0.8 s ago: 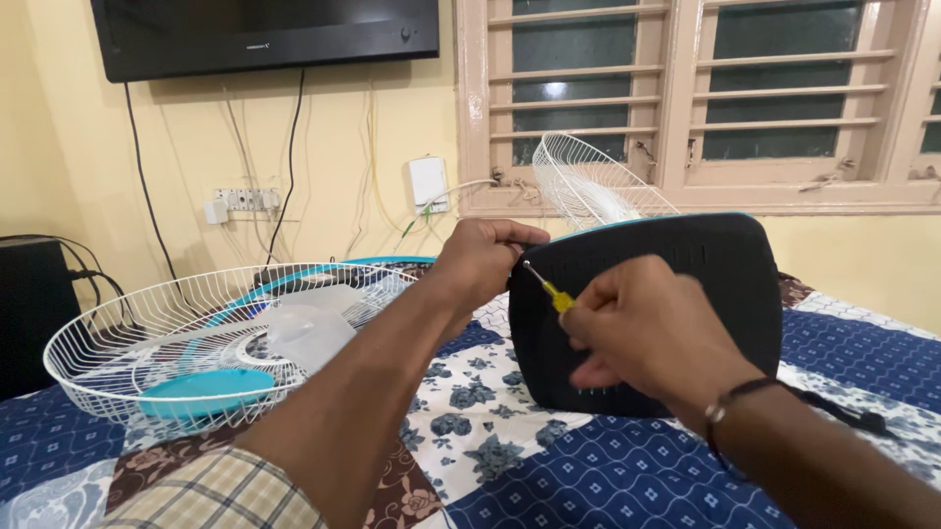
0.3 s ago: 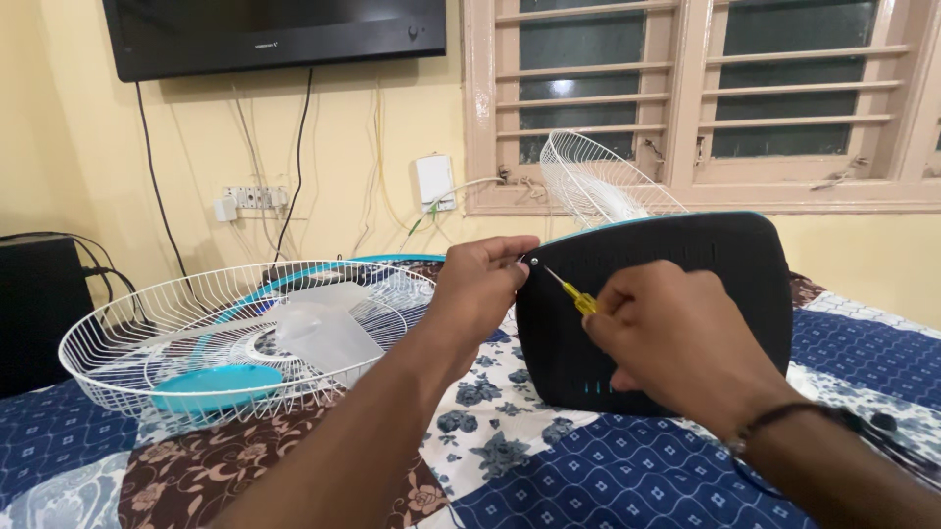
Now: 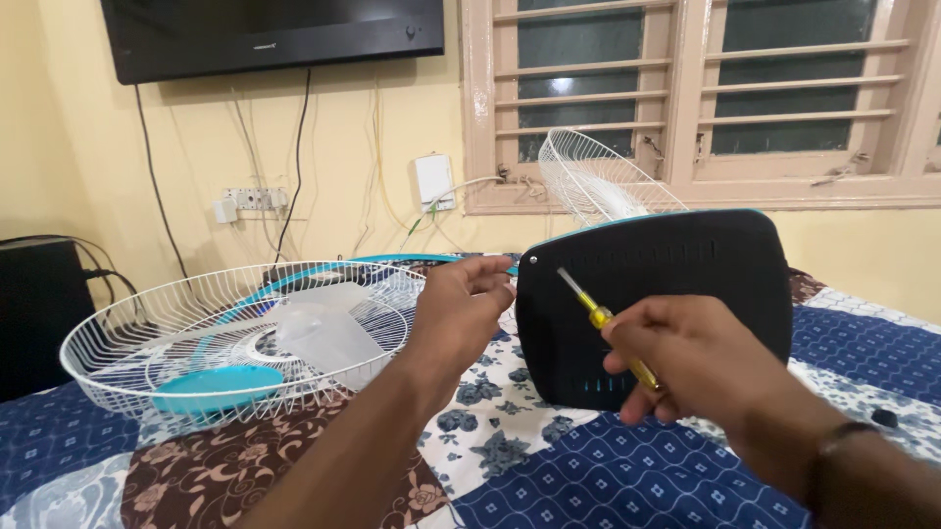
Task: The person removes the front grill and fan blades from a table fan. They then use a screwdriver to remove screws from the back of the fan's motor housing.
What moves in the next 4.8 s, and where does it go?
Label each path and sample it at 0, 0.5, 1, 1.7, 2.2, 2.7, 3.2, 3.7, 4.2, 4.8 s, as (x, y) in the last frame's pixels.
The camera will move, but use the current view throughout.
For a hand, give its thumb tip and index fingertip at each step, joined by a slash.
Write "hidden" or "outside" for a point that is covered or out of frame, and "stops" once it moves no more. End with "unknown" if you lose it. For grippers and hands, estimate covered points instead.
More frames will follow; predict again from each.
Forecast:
yellow-handled screwdriver: (603, 320) (599, 298) (578, 323) (550, 307) (550, 308) (550, 305) (557, 305) (556, 299) (562, 305) (611, 320)
left hand: (510, 288)/(511, 267) (557, 256)/(568, 288) (580, 279)/(579, 310) (533, 235)/(542, 236) (534, 236)/(549, 248) (526, 239)/(545, 248) (527, 241)/(545, 250) (529, 239)/(548, 246) (517, 240)/(540, 246) (520, 243)/(528, 216)
right hand: (617, 330)/(614, 346) (614, 293)/(577, 298) (586, 317)/(558, 351) (562, 293)/(537, 307) (562, 297)/(539, 310) (554, 288)/(540, 307) (570, 296)/(546, 323) (553, 311)/(558, 307) (544, 312)/(552, 284) (628, 303)/(588, 332)

